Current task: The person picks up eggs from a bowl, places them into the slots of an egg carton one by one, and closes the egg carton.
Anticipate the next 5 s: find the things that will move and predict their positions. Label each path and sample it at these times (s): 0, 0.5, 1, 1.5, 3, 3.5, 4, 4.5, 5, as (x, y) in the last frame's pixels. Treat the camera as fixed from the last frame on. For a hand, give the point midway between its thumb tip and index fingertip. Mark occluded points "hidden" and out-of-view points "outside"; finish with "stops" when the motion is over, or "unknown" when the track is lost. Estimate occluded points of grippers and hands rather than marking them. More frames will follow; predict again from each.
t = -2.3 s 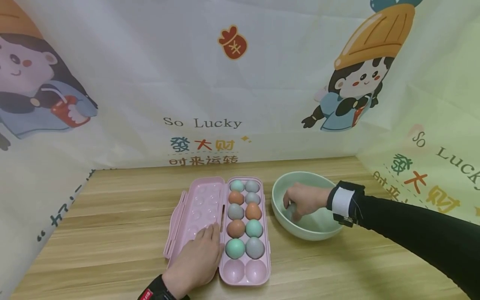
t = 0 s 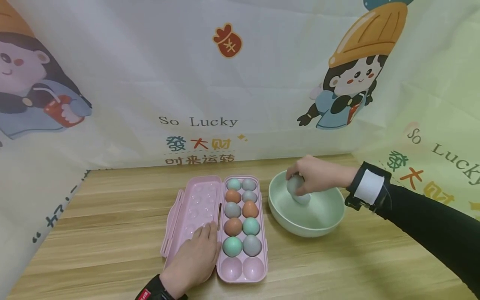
gray egg: (295, 184) (292, 184) (281, 198) (264, 220) (235, 263) (231, 269) stops
right hand: (281, 185) (278, 184) (268, 196) (253, 216) (231, 260) (226, 263) (225, 260) (237, 233) (270, 184)

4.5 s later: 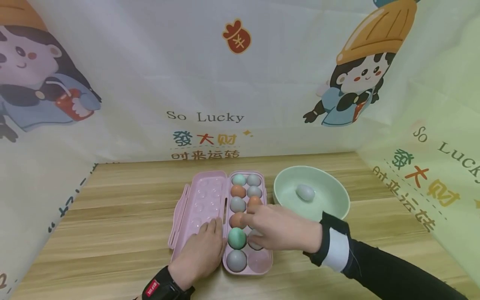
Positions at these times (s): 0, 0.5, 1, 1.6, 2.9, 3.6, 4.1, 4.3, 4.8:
gray egg: (305, 193) (305, 193) (305, 193) (305, 193) (306, 195) (300, 184) (302, 183) (301, 184) (298, 185)
right hand: (243, 227) (275, 180) (292, 176) (292, 181) (295, 188) (290, 183) (289, 180) (287, 181) (285, 183)

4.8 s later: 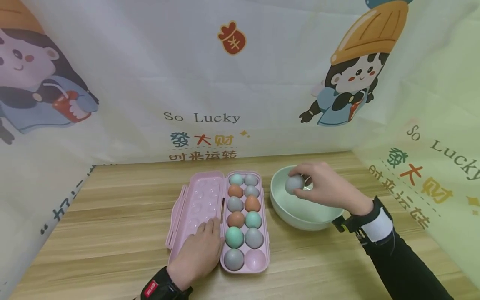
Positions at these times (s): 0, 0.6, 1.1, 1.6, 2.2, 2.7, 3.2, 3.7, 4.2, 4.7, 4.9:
gray egg: (294, 184) (284, 194) (266, 222) (253, 256) (253, 259) stops
left hand: (216, 223) (216, 223) (215, 222) (215, 222) (215, 223) (215, 223) (184, 204) (175, 198) (172, 195) (173, 189) (173, 188)
right hand: (281, 182) (272, 192) (255, 219) (248, 250) (248, 252) (252, 235) (258, 225) stops

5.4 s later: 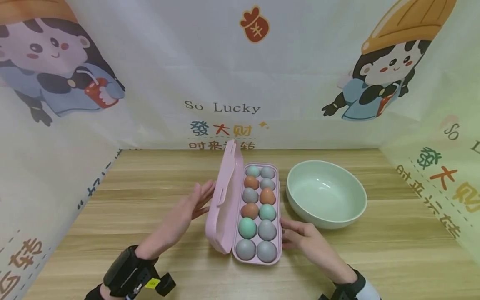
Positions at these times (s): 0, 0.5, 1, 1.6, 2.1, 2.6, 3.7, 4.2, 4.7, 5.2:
pink plastic egg carton: (244, 208) (252, 208) (255, 208) (258, 207) (260, 208) (261, 210) (260, 210) (257, 210) (248, 212) (248, 211)
left hand: (205, 181) (222, 189) (235, 199) (245, 205) (253, 215) (258, 220) (260, 224) (255, 224) (251, 194) (252, 181)
right hand: (272, 218) (274, 216) (274, 213) (276, 211) (275, 212) (274, 214) (266, 227) (260, 226) (255, 215) (250, 196)

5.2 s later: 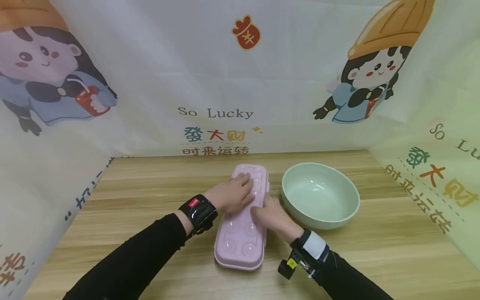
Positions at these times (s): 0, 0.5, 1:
right hand: (246, 199) (252, 192) (254, 190)

